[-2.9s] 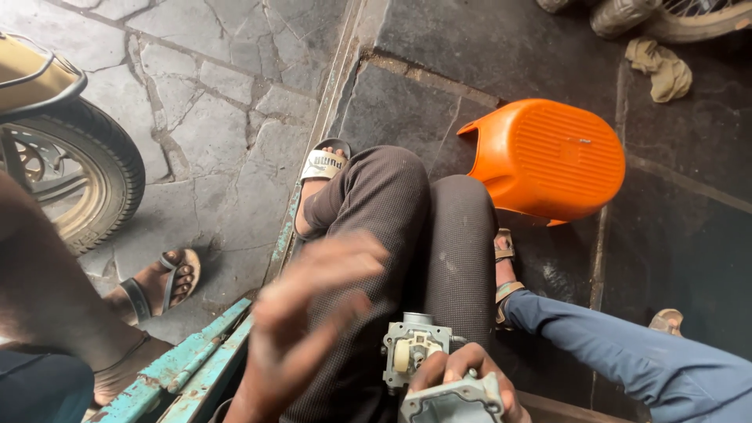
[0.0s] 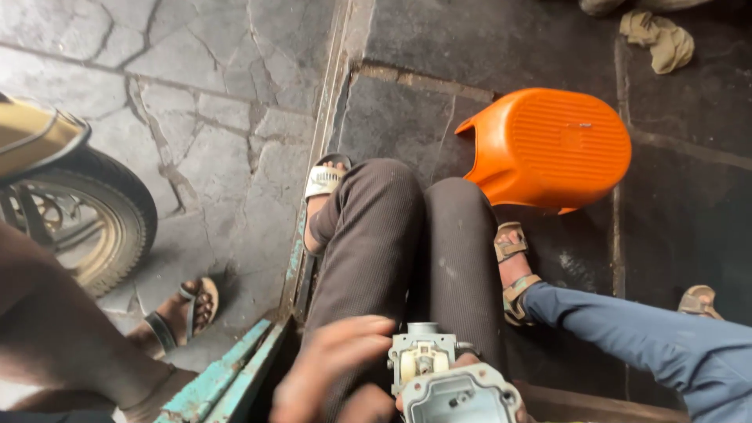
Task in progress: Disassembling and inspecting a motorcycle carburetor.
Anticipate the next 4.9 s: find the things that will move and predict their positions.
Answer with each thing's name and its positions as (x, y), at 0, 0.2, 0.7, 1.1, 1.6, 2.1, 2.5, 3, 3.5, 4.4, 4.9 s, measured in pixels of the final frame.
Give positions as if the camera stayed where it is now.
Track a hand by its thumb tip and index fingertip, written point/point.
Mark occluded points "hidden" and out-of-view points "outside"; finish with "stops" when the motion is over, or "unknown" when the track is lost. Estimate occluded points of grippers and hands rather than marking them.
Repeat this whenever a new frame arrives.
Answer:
grey carburetor body with intake pipe: (423, 357) (411, 355) (407, 364) (407, 365) (405, 368) (414, 371) (414, 371) (444, 388) (450, 389) (450, 384) (421, 349)
grey carburetor float bowl: (459, 399) outside outside outside outside (503, 366) (516, 235) (498, 202) (510, 223) hidden hidden
left hand: (376, 388)/(370, 343) (451, 419)/(435, 400) outside/(440, 419) outside/(447, 422) outside (372, 339)/(372, 309) (380, 346)/(400, 322) (418, 371)/(438, 345) (418, 339)/(440, 340) (427, 332)/(446, 338) (372, 296)/(420, 304)
right hand: (474, 386)/(428, 385) (488, 316)/(443, 324) (493, 227)/(456, 254) (494, 228)/(458, 249) (496, 231)/(459, 255) (519, 272)/(491, 255) (506, 238)/(518, 215) (482, 202)/(508, 176) (495, 225)/(519, 210) unknown

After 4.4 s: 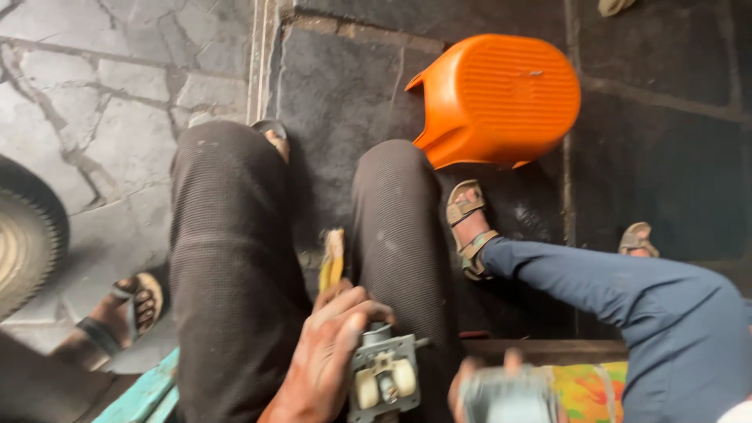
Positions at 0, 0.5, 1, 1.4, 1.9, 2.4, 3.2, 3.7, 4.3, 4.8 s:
grey carburetor body with intake pipe: (383, 374) (351, 340) (343, 343) (325, 350) (324, 355) (319, 350) (358, 353) (387, 320) (366, 319) (354, 317)
grey carburetor float bowl: hidden hidden hidden (396, 344) (385, 337) (383, 333) (381, 356) (402, 331) (372, 332) (361, 330)
left hand: (360, 318)/(386, 319) (296, 284)/(356, 286) (297, 271)/(354, 284) (309, 287)/(362, 287) (319, 303)/(364, 283) (318, 304)/(361, 271) (327, 329)/(370, 266) (328, 335)/(339, 299) (342, 315)/(363, 276) (355, 356)/(354, 275)

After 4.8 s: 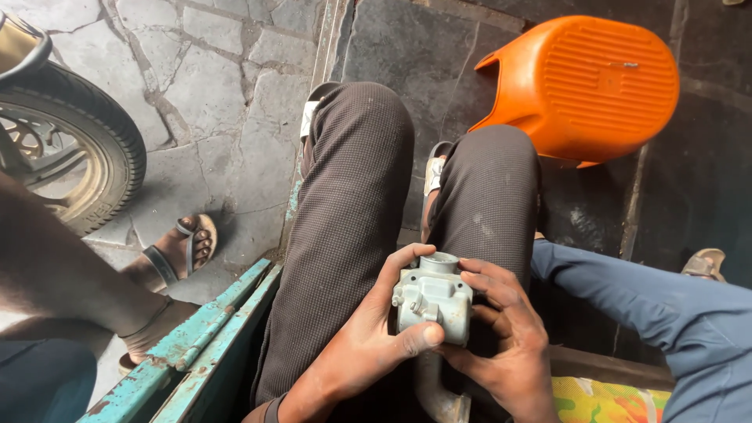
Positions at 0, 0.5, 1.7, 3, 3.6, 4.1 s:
grey carburetor body with intake pipe: (435, 293) (429, 289) (459, 257) (450, 246) (340, 216) hidden
grey carburetor float bowl: (434, 307) (429, 302) (457, 272) (445, 262) (324, 228) hidden
left hand: (438, 331)/(431, 252) (442, 327)/(422, 244) (479, 315)/(444, 213) (468, 292)/(440, 208) (333, 220)/(330, 172) unknown
right hand: (436, 345)/(464, 275) (437, 353)/(489, 255) (460, 309)/(495, 247) (450, 297)/(491, 243) (558, 422)/(582, 412) outside

